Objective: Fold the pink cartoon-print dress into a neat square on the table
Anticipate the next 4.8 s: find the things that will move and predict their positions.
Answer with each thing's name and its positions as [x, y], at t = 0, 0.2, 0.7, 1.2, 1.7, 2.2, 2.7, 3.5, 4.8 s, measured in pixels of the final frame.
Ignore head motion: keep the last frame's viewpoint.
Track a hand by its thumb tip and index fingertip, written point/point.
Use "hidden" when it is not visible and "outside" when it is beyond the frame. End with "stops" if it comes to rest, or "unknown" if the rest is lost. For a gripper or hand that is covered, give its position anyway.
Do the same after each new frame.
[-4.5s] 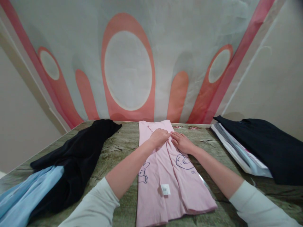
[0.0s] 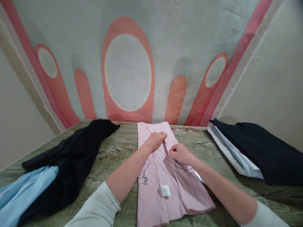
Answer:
pink cartoon-print dress: [165, 166] [166, 167] [165, 168] [167, 168] [167, 168] [166, 168] [161, 171] [162, 170] [162, 169]
left hand: [163, 138]/[165, 139] [164, 139]/[165, 139] [162, 140]/[164, 140] [149, 129]/[146, 127] [157, 132]/[154, 128] [157, 133]/[155, 129] [160, 135]/[157, 135] [169, 146]/[167, 137] [169, 146]/[167, 137]
right hand: [172, 153]/[171, 157] [170, 154]/[170, 156] [170, 161]/[166, 158] [172, 147]/[168, 146] [163, 154]/[162, 144] [164, 155]/[162, 142] [162, 176]/[165, 157] [180, 129]/[178, 127] [176, 130]/[177, 131]

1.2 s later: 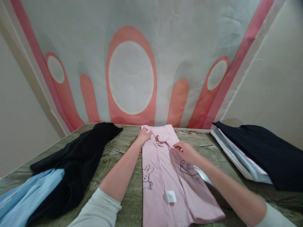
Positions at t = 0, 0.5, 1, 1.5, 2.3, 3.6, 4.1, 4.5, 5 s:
pink cartoon-print dress: [170, 172] [170, 171] [170, 172] [164, 175] [165, 174] [165, 173] [166, 173] [168, 173] [171, 171]
left hand: [152, 132]/[149, 130] [160, 135]/[156, 130] [159, 136]/[157, 132] [163, 138]/[160, 138] [172, 149]/[170, 140] [172, 149]/[170, 140] [171, 142]/[170, 137] [162, 141]/[163, 137] [161, 146]/[160, 138]
right hand: [176, 150]/[171, 149] [166, 158]/[165, 147] [167, 158]/[165, 145] [166, 180]/[168, 160] [183, 131]/[181, 130] [179, 133]/[180, 133] [174, 138]/[173, 134] [177, 136]/[178, 131] [172, 147]/[169, 140]

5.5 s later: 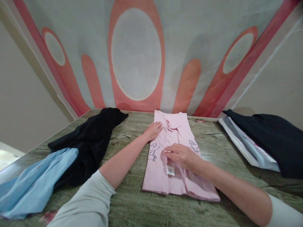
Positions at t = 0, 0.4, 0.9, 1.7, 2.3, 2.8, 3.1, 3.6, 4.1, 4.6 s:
left hand: [163, 127]/[164, 125] [163, 127]/[164, 125] [164, 129]/[164, 126] [165, 130]/[163, 124] [161, 124]/[161, 124] [162, 133]/[163, 127] [168, 137]/[166, 128] [168, 135]/[166, 126] [186, 168]/[189, 153] [159, 152]/[167, 145]
right hand: [169, 158]/[164, 157] [170, 157]/[166, 156] [172, 176]/[164, 176] [168, 161]/[162, 151] [165, 138]/[164, 134] [166, 141]/[163, 135] [176, 138]/[173, 131] [183, 169]/[177, 151] [198, 183]/[189, 162] [213, 182]/[197, 172]

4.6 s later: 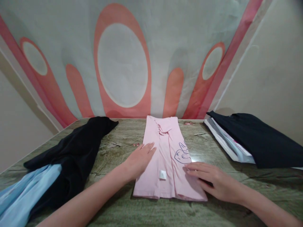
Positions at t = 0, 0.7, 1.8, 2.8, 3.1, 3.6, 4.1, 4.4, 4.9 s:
pink cartoon-print dress: [166, 155] [166, 155] [166, 149] [168, 161] [168, 164] [167, 163] [168, 164] [169, 165] [170, 170]
left hand: [149, 159]/[157, 151] [150, 185]/[157, 177] [149, 161]/[154, 158] [155, 175]/[158, 156] [157, 193]/[158, 164] [157, 135]/[156, 128] [158, 132]/[153, 123] [161, 140]/[163, 132] [153, 154]/[159, 145]
right hand: [201, 183]/[186, 176] [209, 194]/[185, 186] [199, 178]/[187, 170] [176, 151]/[172, 141] [176, 157]/[174, 142] [172, 132]/[175, 125] [172, 132]/[176, 124] [173, 138]/[173, 128] [189, 155]/[181, 148]

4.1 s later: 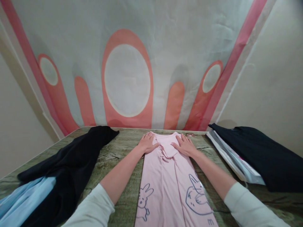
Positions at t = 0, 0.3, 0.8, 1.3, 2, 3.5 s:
pink cartoon-print dress: [169, 180] [171, 182] [172, 188] [172, 189] [173, 163] [168, 149]
left hand: [159, 143]/[154, 134] [162, 153]/[164, 144] [153, 169]/[160, 158] [144, 224]/[162, 222] [154, 166]/[158, 168] [152, 144]/[152, 136]
right hand: [174, 143]/[178, 135] [175, 150]/[175, 140] [192, 172]/[183, 162] outside/[193, 221] [197, 168]/[191, 166] [182, 138]/[180, 136]

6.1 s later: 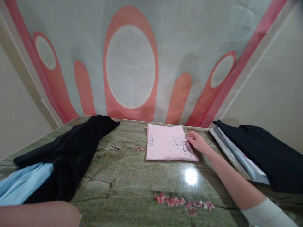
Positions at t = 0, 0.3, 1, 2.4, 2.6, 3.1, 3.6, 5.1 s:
right hand: [187, 137]/[186, 134] [194, 147]/[192, 144] [193, 161]/[192, 149] [186, 136]/[187, 130] [187, 136]/[188, 130] [173, 154]/[173, 145] [175, 154]/[172, 143] [167, 171]/[159, 158]

